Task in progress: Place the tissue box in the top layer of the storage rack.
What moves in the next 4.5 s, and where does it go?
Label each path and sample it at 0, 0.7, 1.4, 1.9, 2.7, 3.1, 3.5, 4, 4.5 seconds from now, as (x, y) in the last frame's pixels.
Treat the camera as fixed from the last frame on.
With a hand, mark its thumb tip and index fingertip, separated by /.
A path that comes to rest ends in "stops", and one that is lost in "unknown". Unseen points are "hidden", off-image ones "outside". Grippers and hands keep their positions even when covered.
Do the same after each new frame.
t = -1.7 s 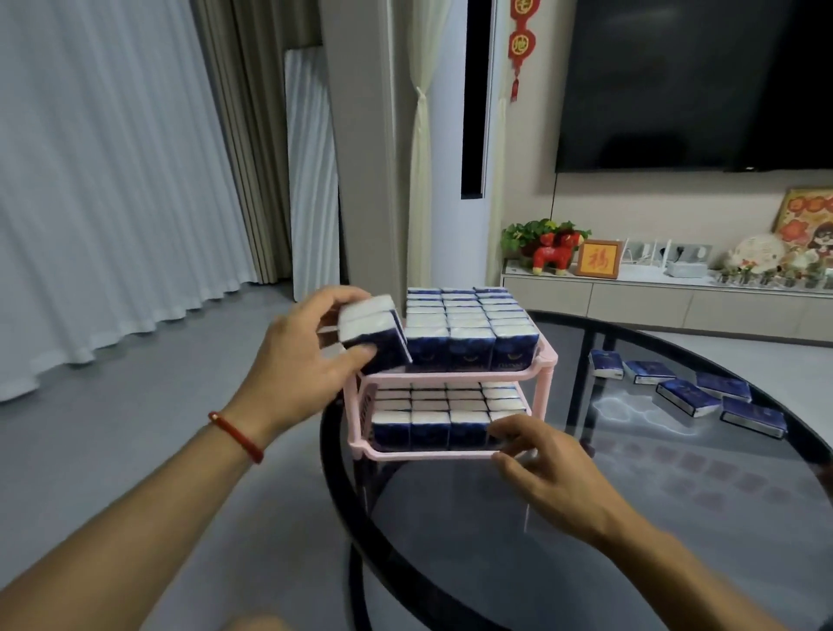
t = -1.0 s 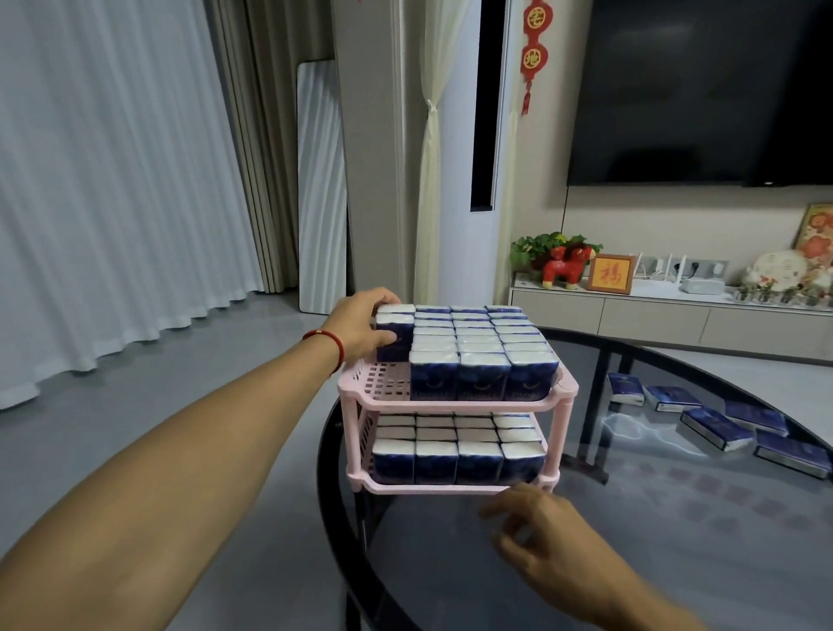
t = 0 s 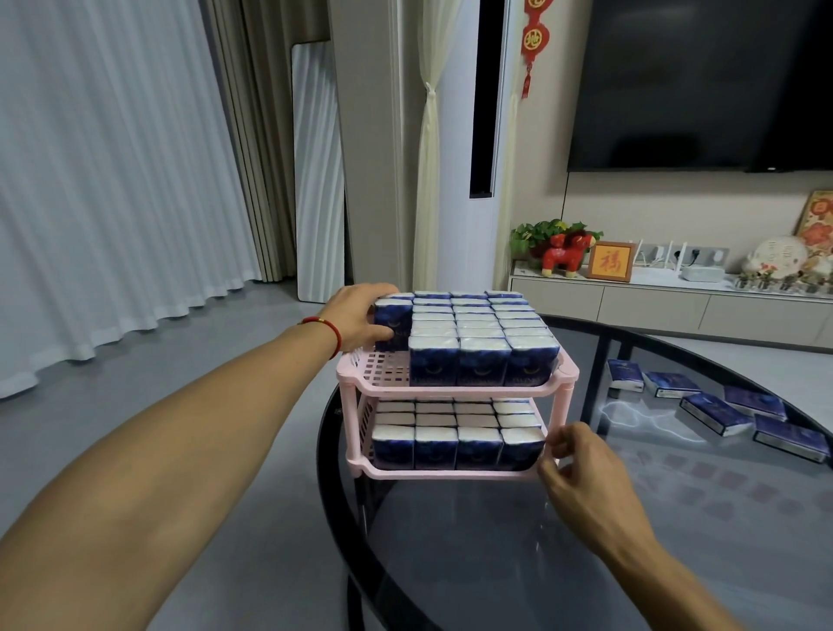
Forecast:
blue tissue pack: (790, 438) (790, 438) (790, 438) (790, 438) (708, 508) (647, 481) (637, 483) (565, 505) (510, 514)
blue tissue pack: (716, 414) (716, 414) (716, 414) (716, 414) (716, 414) (701, 409) (705, 462) (599, 504) (505, 546)
left hand: (393, 335)/(400, 306) (390, 338)/(394, 284) (439, 356)/(466, 337) (652, 524)/(646, 505) (682, 511)/(643, 455) (645, 487)/(629, 479) (639, 495)/(634, 473) (565, 522)/(586, 498) (507, 569)/(512, 510)
right hand: (540, 457)/(547, 447) (543, 464)/(547, 446) (605, 468)/(613, 453) (791, 480)/outside (702, 462)/(697, 503) (684, 422)/(700, 401) (698, 477)/(720, 465) (564, 531)/(597, 462) (509, 555)/(504, 485)

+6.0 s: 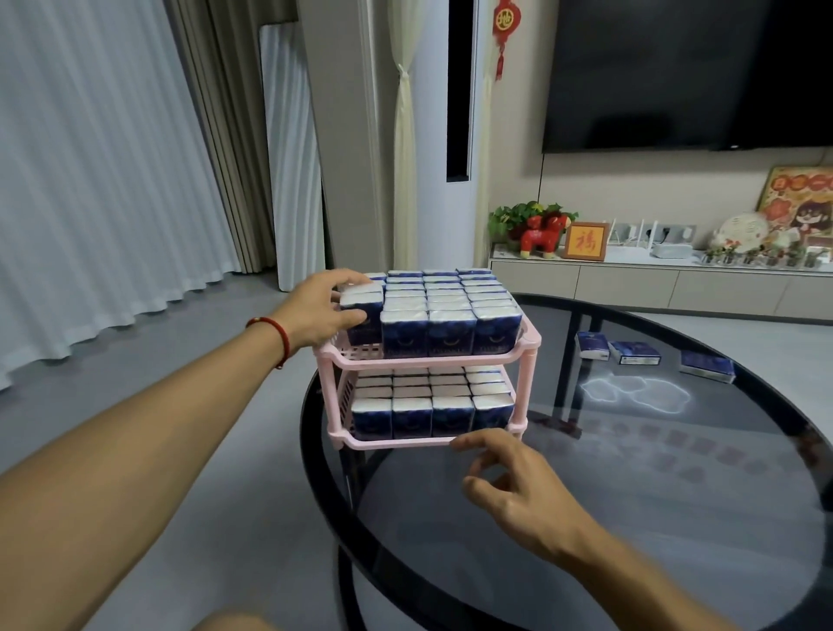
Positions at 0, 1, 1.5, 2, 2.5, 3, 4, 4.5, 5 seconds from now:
blue tissue pack: (592, 345) (592, 345) (592, 345) (592, 345) (592, 345) (587, 350) (549, 471) (521, 446) (511, 460)
blue tissue pack: (635, 353) (635, 353) (635, 353) (635, 353) (622, 350) (596, 354) (613, 481) (529, 480) (511, 492)
left hand: (363, 314)/(373, 282) (367, 337)/(381, 284) (350, 289)/(361, 247) (608, 462)/(606, 436) (602, 460)/(600, 438) (602, 459)/(595, 435) (539, 472)/(536, 461) (522, 498)/(520, 442) (512, 510)/(510, 460)
right hand: (469, 479)/(455, 443) (481, 478)/(464, 452) (528, 461)/(517, 435) (674, 424)/(694, 413) (622, 365)/(623, 333) (581, 373)/(593, 358) (602, 484)/(590, 450) (523, 490)/(534, 447) (517, 481)/(518, 441)

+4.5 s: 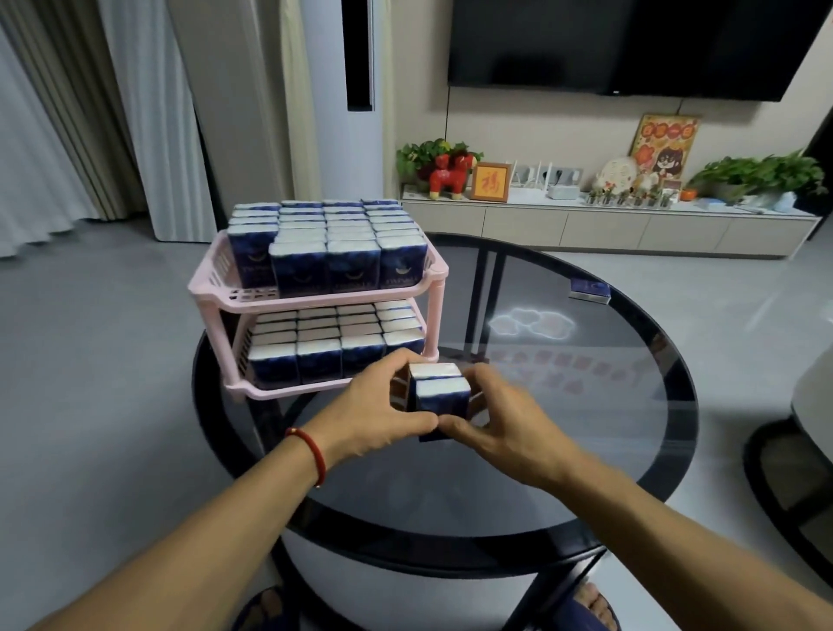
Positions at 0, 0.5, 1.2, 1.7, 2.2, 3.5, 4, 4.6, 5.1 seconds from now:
blue tissue pack: (435, 375) (425, 389) (253, 259) (240, 216) (250, 233) hidden hidden hidden hidden
blue tissue pack: (442, 405) (426, 419) (255, 298) (244, 252) (251, 265) hidden hidden hidden hidden
blue tissue pack: (590, 290) (590, 290) (590, 290) (590, 290) (590, 290) (590, 290) (574, 302) (477, 416) (238, 269)
left hand: (438, 423)/(434, 372) (429, 435)/(425, 390) (264, 321)/(249, 252) (247, 262)/(252, 209) (263, 278)/(270, 238) (516, 395)/(517, 370) (519, 390)/(520, 368) (460, 409)/(467, 377) (222, 289)/(216, 241)
right hand: (438, 416)/(447, 374) (432, 408)/(433, 371) (397, 340)/(379, 336) (379, 364)/(365, 359) (376, 371)/(365, 368) (597, 334)/(614, 314) (563, 309)/(579, 303) (486, 466)/(473, 381) (366, 331)/(349, 266)

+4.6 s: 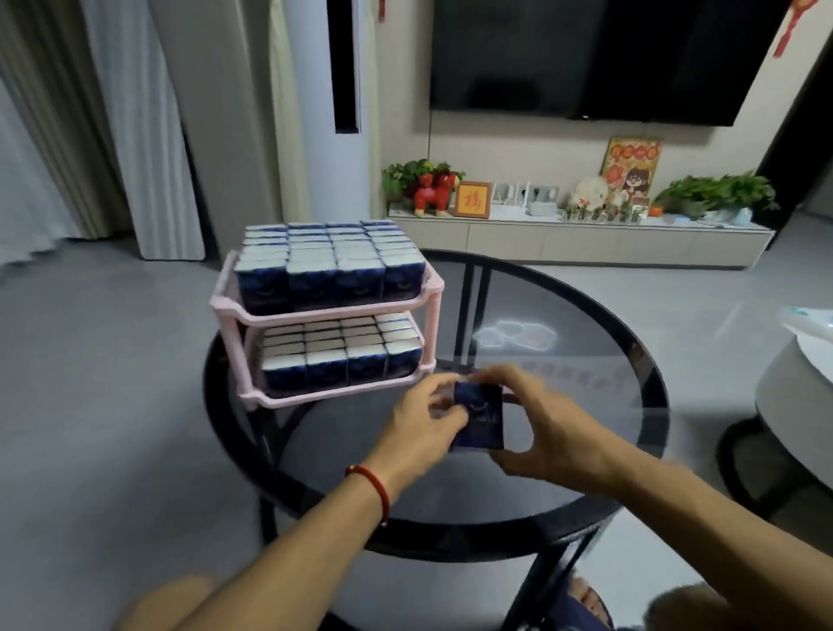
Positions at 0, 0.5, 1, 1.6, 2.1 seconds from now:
blue tissue pack: (478, 415) (263, 285) (268, 280) (271, 288) (272, 293)
left hand: (462, 410)/(467, 381) (253, 306)/(252, 265) (248, 288)/(249, 253) (263, 294)/(261, 264) (292, 243)/(304, 261)
right hand: (487, 459)/(474, 384) (378, 342)/(363, 285) (357, 329)/(339, 259) (349, 311)/(339, 254) (367, 240)/(363, 240)

